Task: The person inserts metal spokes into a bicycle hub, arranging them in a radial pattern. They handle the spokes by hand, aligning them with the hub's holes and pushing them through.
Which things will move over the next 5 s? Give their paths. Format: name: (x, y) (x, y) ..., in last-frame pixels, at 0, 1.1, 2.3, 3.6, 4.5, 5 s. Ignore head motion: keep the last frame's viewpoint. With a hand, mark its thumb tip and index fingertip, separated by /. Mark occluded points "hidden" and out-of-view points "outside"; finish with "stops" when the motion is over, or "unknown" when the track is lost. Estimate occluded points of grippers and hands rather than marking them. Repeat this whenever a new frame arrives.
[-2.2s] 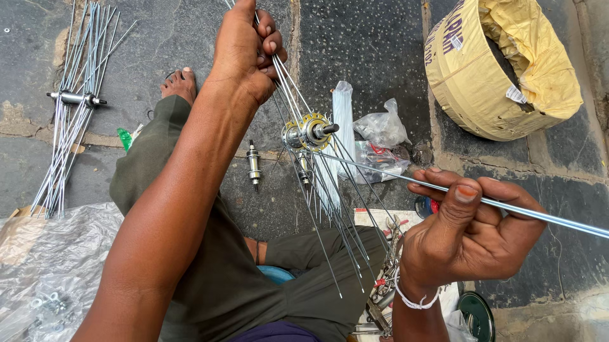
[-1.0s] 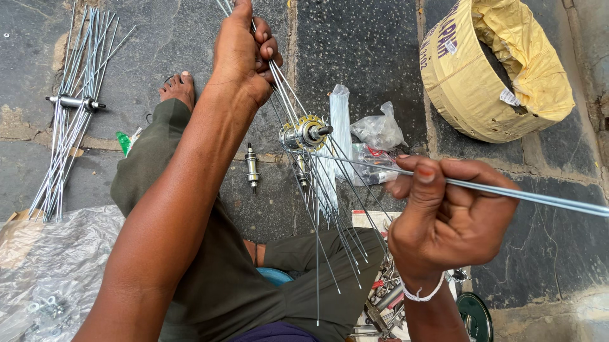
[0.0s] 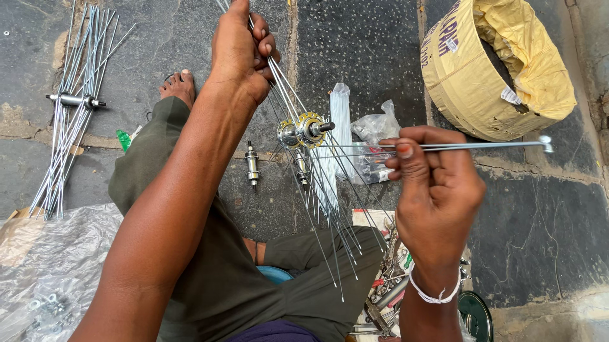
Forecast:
bicycle hub with spokes: (304, 131) (307, 131) (280, 62) (327, 139) (324, 143) (323, 142)
few metal spokes: (428, 147) (443, 195) hidden hidden hidden hidden
few metal spokes: hidden hidden hidden (470, 198) (451, 184) (442, 166)
left hand: outside/(254, 34) outside/(254, 32) outside/(238, 42) (190, 88)/(235, 108) (193, 92)/(236, 110) (195, 93)/(236, 111)
right hand: (403, 137)/(408, 129) (412, 164)/(434, 165) (320, 153)/(327, 149) (469, 185)/(491, 195) (428, 164)/(455, 163) (391, 158)/(408, 152)

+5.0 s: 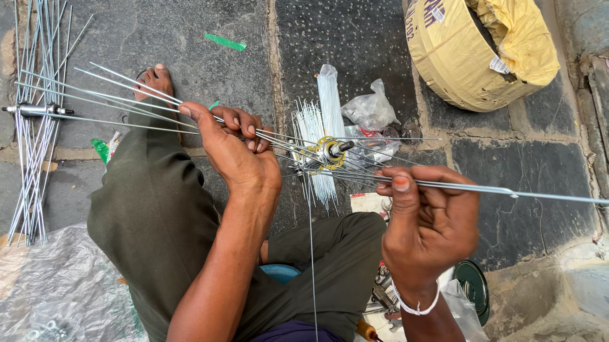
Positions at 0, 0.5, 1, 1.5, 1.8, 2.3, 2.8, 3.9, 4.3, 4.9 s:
bicycle hub with spokes: (324, 153) (319, 152) (288, 97) (311, 73) (306, 108) (306, 128) (300, 130) (278, 100) (272, 65) (275, 102)
few metal spokes: hidden hidden hidden hidden (376, 143) (430, 183) (403, 180) hidden hidden hidden
left hand: (180, 111)/(228, 127) (169, 96)/(219, 116) outside/(244, 24) outside/(273, 22) outside/(281, 38) outside/(291, 56) outside/(295, 59) outside/(273, 54) outside/(270, 46) outside/(266, 31)
right hand: (402, 178)/(420, 171) (422, 174)/(432, 162) (327, 160)/(325, 156) (311, 152)/(316, 147) (378, 140)/(384, 131) (409, 162)/(424, 163) (375, 159)/(385, 160) (294, 140)/(297, 141) (282, 138)/(289, 144) (330, 124)/(328, 127)

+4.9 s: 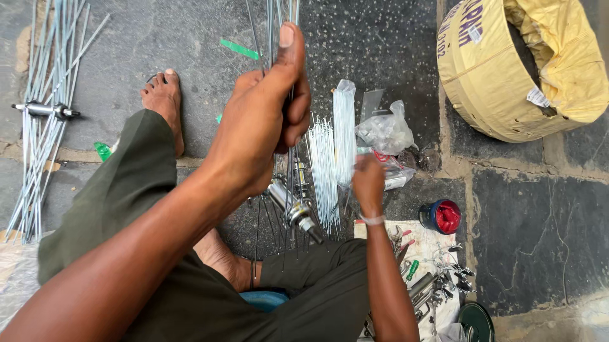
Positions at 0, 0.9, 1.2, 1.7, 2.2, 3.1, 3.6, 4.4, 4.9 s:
bicycle hub with spokes: (288, 203) (296, 211) (298, 214) (298, 222) (304, 214) (311, 202) (309, 178) (317, 176) (322, 173)
bunch of metal spokes: (369, 163) (411, 237) (425, 323) (409, 333) outside outside outside (600, 266) (603, 283)
left hand: (288, 25)/(285, 110) (308, 58)/(299, 114) (306, 51)/(300, 113) (301, 47)/(293, 118) (274, 27)/(281, 97) (260, 25)/(276, 89) (244, 25)/(264, 76) (237, 13)/(264, 70) (233, 12)/(263, 69)
right hand: (358, 160)/(355, 162) (378, 224)/(373, 216) outside outside/(436, 334) outside/(516, 341) outside/(522, 311) (559, 174)/(527, 156) outside outside

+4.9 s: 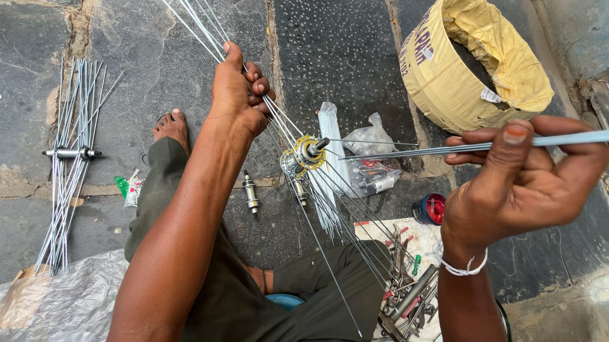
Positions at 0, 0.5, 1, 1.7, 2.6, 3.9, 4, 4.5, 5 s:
bicycle hub with spokes: (304, 155) (304, 155) (307, 153) (309, 153) (309, 155) (285, 110) (286, 110) (283, 144) (294, 170)
bunch of metal spokes: (481, 147) (473, 147) (445, 92) (465, 123) (445, 87) hidden hidden hidden hidden
few metal spokes: hidden hidden hidden hidden hidden hidden hidden (347, 183) (443, 223)
left hand: (221, 39)/(247, 76) (220, 40)/(247, 76) (227, 41)/(251, 76) (219, 38)/(246, 74) (220, 39)/(249, 75) (247, 26)/(256, 80) (248, 26)/(256, 80) (255, 32)/(261, 85) (286, 53)/(289, 92)
right hand: (519, 132)/(530, 130) (519, 128)/(527, 133) (442, 39)/(443, 34) (507, 100)/(501, 93) (416, 86)/(419, 81) (324, 171)/(329, 167) (324, 171)/(329, 166) (352, 170)/(352, 174) (434, 229)/(426, 218)

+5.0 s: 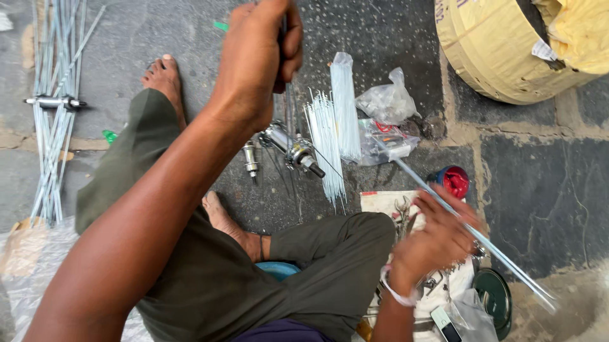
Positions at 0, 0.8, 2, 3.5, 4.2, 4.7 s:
bicycle hub with spokes: (288, 147) (276, 157) (272, 160) (272, 161) (285, 163) (257, 145)
few metal spokes: (457, 217) (383, 241) (403, 239) (389, 244) hidden hidden
left hand: outside/(287, 46) outside/(281, 51) outside/(281, 53) outside/(272, 55) outside/(277, 57) (332, 53)/(290, 104)
right hand: (446, 223)/(437, 208) (455, 290)/(435, 265) (478, 270)/(439, 263) (452, 280)/(435, 262) (434, 185)/(434, 165) (356, 102)/(343, 103)

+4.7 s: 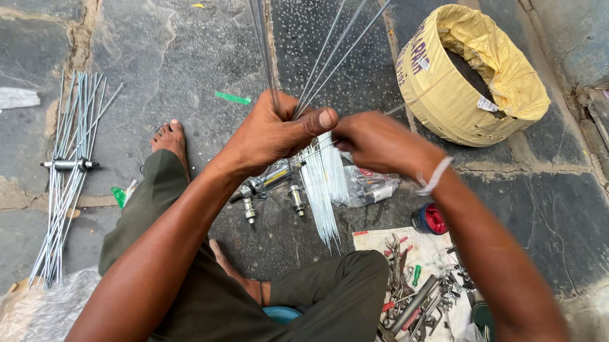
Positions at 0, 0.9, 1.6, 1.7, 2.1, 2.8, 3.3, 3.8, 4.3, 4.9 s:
bicycle hub with spokes: (271, 179) (273, 164) (277, 178) (285, 177) (287, 175) (286, 174) (281, 175) (299, 181) (284, 157) (272, 159)
left hand: (326, 110)/(295, 147) (320, 102)/(303, 110) (339, 136)/(316, 137) (348, 151)/(325, 145) (345, 116)/(324, 107) (333, 98)/(315, 109) (342, 115)/(324, 123) (343, 99)/(327, 111) (326, 76)/(303, 93) (298, 63)/(285, 88)
right hand: (346, 144)/(335, 146) (293, 196)/(294, 189) (416, 143)/(412, 132) (414, 128)/(425, 114) (323, 205)/(326, 195) (294, 200)/(304, 192) (344, 206)/(326, 190) (273, 209)/(288, 196) (279, 201)/(285, 204) (261, 196)/(271, 191)

